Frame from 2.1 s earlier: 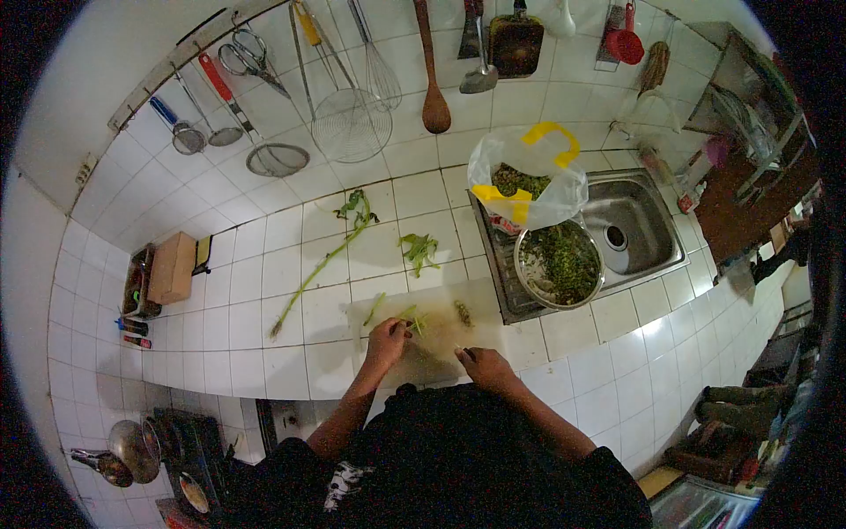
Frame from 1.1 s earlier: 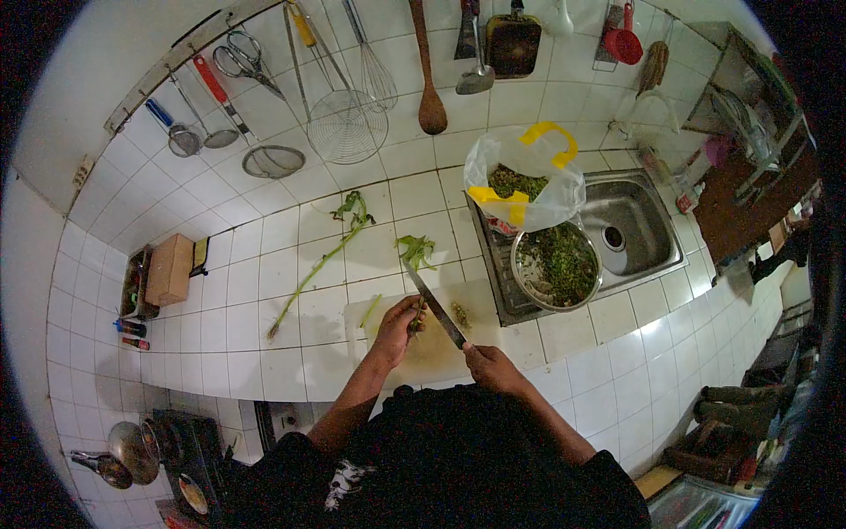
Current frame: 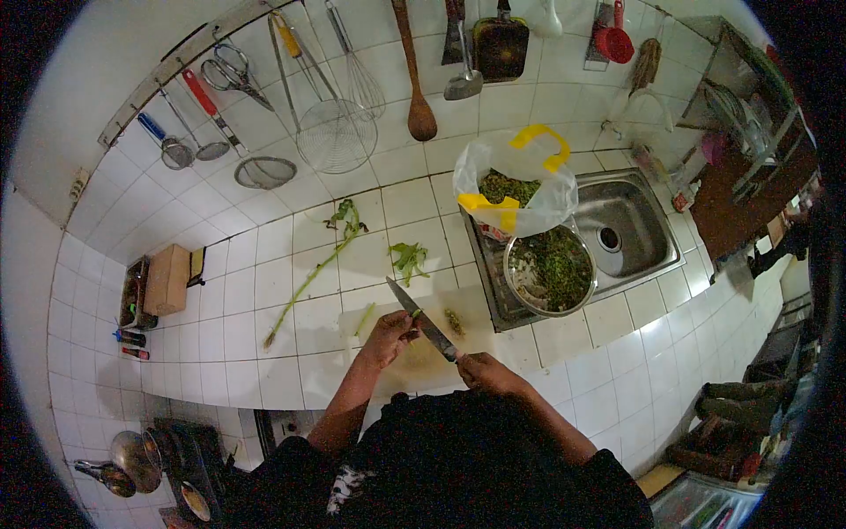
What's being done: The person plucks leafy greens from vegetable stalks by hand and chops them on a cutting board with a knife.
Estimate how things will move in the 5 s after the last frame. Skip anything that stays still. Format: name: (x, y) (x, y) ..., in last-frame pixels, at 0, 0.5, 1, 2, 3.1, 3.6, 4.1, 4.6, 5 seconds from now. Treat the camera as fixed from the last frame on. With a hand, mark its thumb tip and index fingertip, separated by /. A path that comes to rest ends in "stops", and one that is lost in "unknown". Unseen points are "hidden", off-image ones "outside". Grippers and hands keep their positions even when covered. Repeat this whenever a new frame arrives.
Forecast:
kitchen knife: (430, 329) (423, 325) (412, 326) (422, 329) (429, 320) (400, 324) (393, 323) (392, 323) (394, 332)
short green stalk piece: (364, 319) (364, 319) (364, 319) (364, 319) (360, 306) (373, 309) (368, 312) (369, 320) (377, 331)
left hand: (407, 315)/(414, 320) (407, 312)/(418, 319) (392, 302)/(407, 307) (401, 314)/(390, 318) (362, 306)/(366, 313) (374, 310)/(389, 313) (375, 314)/(383, 318) (377, 317)/(377, 318) (385, 333)/(390, 326)
right hand: (457, 353)/(468, 378) (447, 349)/(460, 371) (432, 349)/(444, 372) (438, 350)/(452, 362) (443, 353)/(454, 375) (419, 363)/(420, 387) (415, 363)/(422, 384) (417, 363)/(430, 385) (420, 370)/(435, 392)

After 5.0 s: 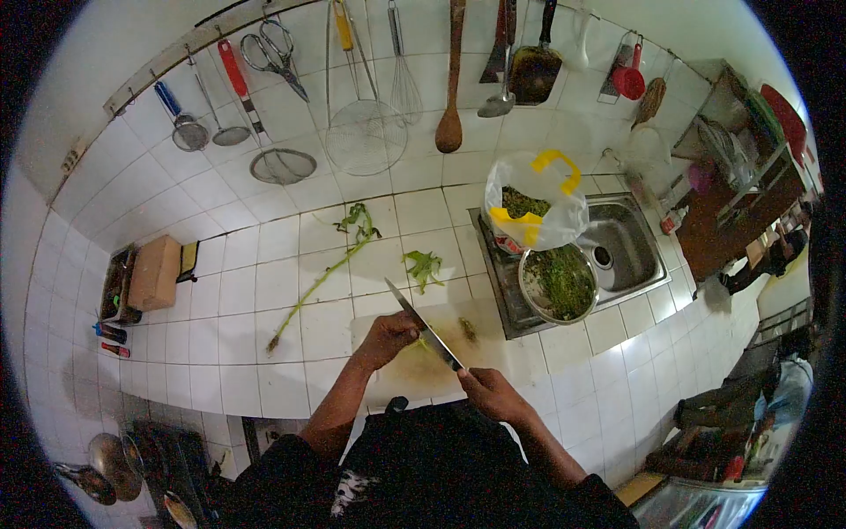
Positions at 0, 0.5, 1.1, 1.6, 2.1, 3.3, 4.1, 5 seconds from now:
short green stalk piece: (419, 335) (407, 326) (416, 327) (417, 321) (419, 311) (435, 314) (422, 305) (424, 312)
left hand: (421, 337)/(424, 331) (409, 327)/(404, 328) (412, 330)/(411, 336) (416, 332)/(418, 334) (419, 331)/(414, 334) (425, 327)/(426, 316) (417, 317)/(413, 302) (412, 313)/(410, 306)
right hand: (460, 372)/(471, 394) (456, 376)/(468, 398) (458, 374)/(464, 398) (462, 371)/(466, 397) (465, 373)/(472, 399) (464, 372)/(469, 399) (455, 370)/(464, 393) (449, 371)/(454, 396)

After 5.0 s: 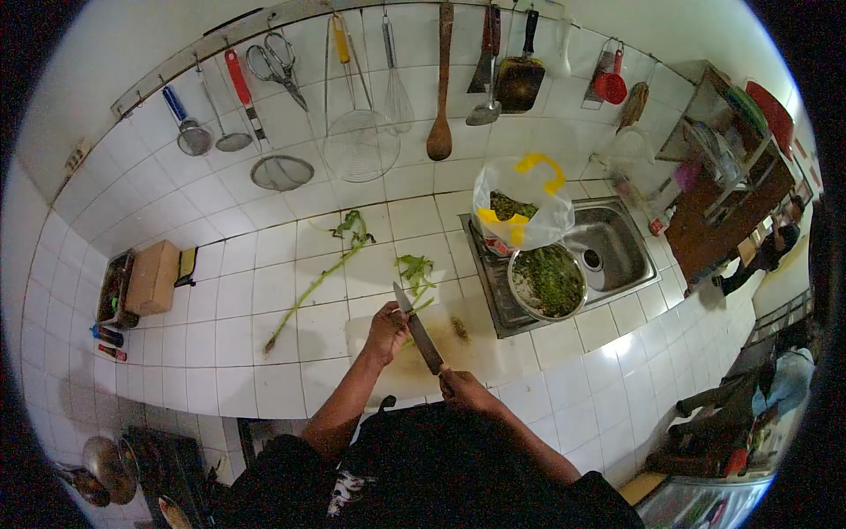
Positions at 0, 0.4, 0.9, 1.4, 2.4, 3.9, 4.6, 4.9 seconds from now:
kitchen knife: (423, 340) (420, 334) (415, 327) (415, 328) (431, 344) (461, 323) (476, 317) (487, 323)
short green stalk piece: hidden hidden hidden hidden (395, 335) (444, 309) (458, 305) (461, 309)
left hand: (405, 310)/(403, 304) (406, 312)/(402, 314) (403, 310)/(401, 310) (398, 306)/(397, 312) (395, 339)/(390, 329) (438, 307)/(444, 307) (457, 301)/(456, 303) (463, 302)/(459, 312)
right hand: (441, 365)/(447, 390) (438, 360)/(442, 386) (434, 350)/(439, 378) (432, 354)/(441, 380) (443, 363)/(456, 378) (483, 363)/(483, 387) (502, 356)/(504, 381) (514, 357)/(516, 383)

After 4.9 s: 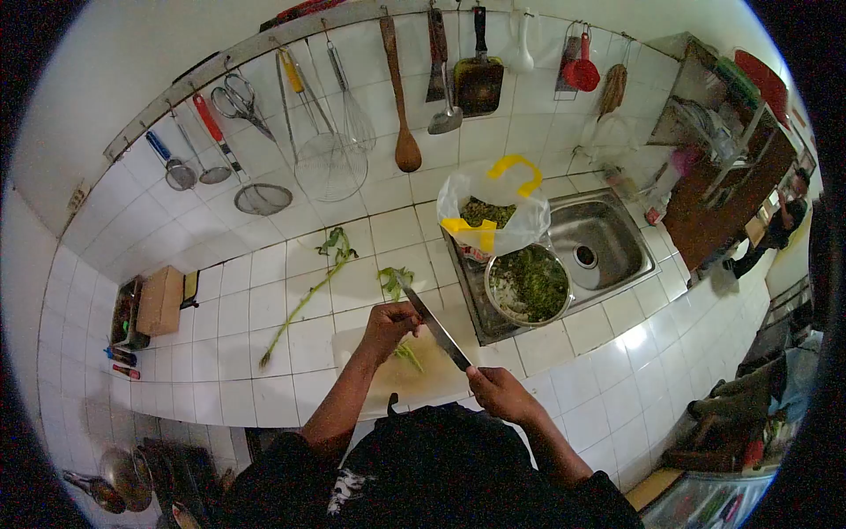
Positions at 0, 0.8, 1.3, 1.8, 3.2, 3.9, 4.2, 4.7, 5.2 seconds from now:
kitchen knife: (442, 335) (445, 341) (436, 334) (402, 338) (411, 343) (414, 343) (416, 353) (451, 346) (438, 348)
short green stalk piece: (418, 321) (421, 319) (418, 312) (391, 312) (415, 323) (414, 312) (406, 310) (377, 330) hidden
left hand: (418, 315)/(417, 324) (420, 322)/(416, 326) (413, 320)/(411, 322) (385, 322)/(382, 326) (406, 330)/(405, 328) (403, 318)/(404, 321) (401, 316)/(401, 322) (376, 330)/(373, 333) (384, 357)/(377, 340)
right hand: (468, 368)/(476, 394) (472, 372)/(480, 396) (465, 365)/(471, 393) (426, 373)/(432, 398) (435, 373)/(442, 399) (433, 369)/(438, 392) (434, 378)/(440, 403) (464, 373)/(468, 395) (453, 374)/(459, 397)

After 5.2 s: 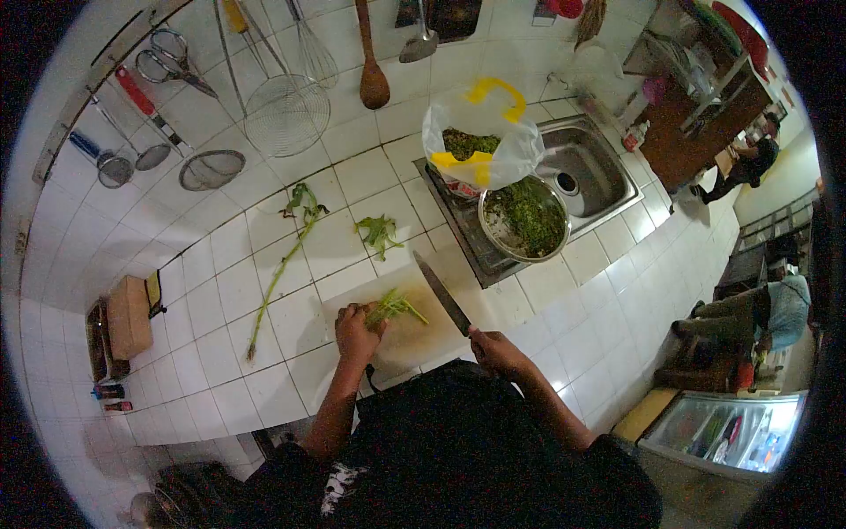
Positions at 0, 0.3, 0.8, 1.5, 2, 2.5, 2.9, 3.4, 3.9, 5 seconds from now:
kitchen knife: (447, 302) (451, 305) (446, 308) (443, 311) (446, 308) (439, 313) (439, 324) (432, 322) (435, 329) (437, 330)
bunch of thin green stalk strips: (385, 308) (379, 300) (382, 296) (362, 274) (347, 274) stops
left hand: (384, 322)/(373, 304) (372, 319)/(367, 311) (392, 303)/(379, 287) (365, 280)/(364, 270) (400, 307)/(405, 294) (411, 311)/(405, 303) stops
right hand: (470, 328)/(480, 352) (472, 332)/(481, 356) (468, 336)/(477, 360) (467, 335)/(475, 361) (467, 334)/(474, 357) (463, 337)/(474, 353) (458, 344)/(469, 354) (449, 339)/(463, 350) (454, 349)/(467, 362) (454, 346)/(469, 361)

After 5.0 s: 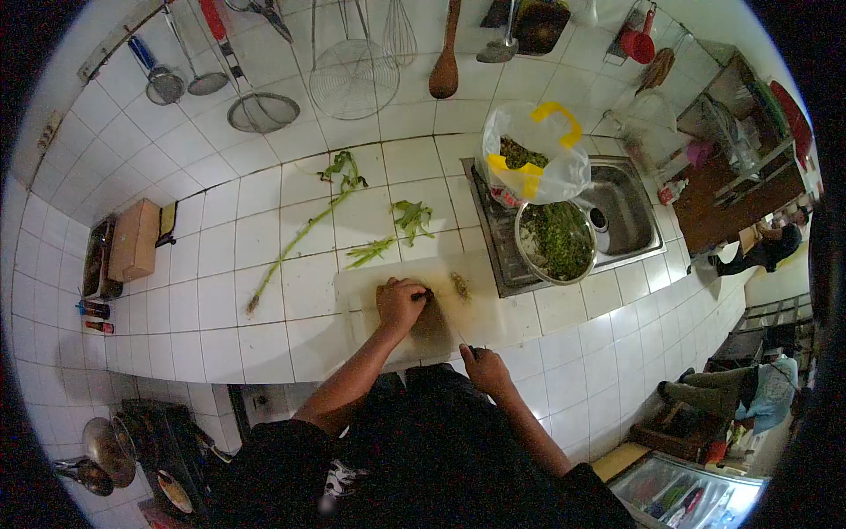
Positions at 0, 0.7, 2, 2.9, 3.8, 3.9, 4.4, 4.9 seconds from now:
short green stalk piece: (427, 295) (425, 296) (421, 299) (417, 301) stops
right hand: (463, 346)/(472, 365) (462, 343)/(470, 357) (460, 352)/(467, 364) (451, 343)/(461, 354) (447, 350)/(456, 365) (445, 345)/(454, 358) stops

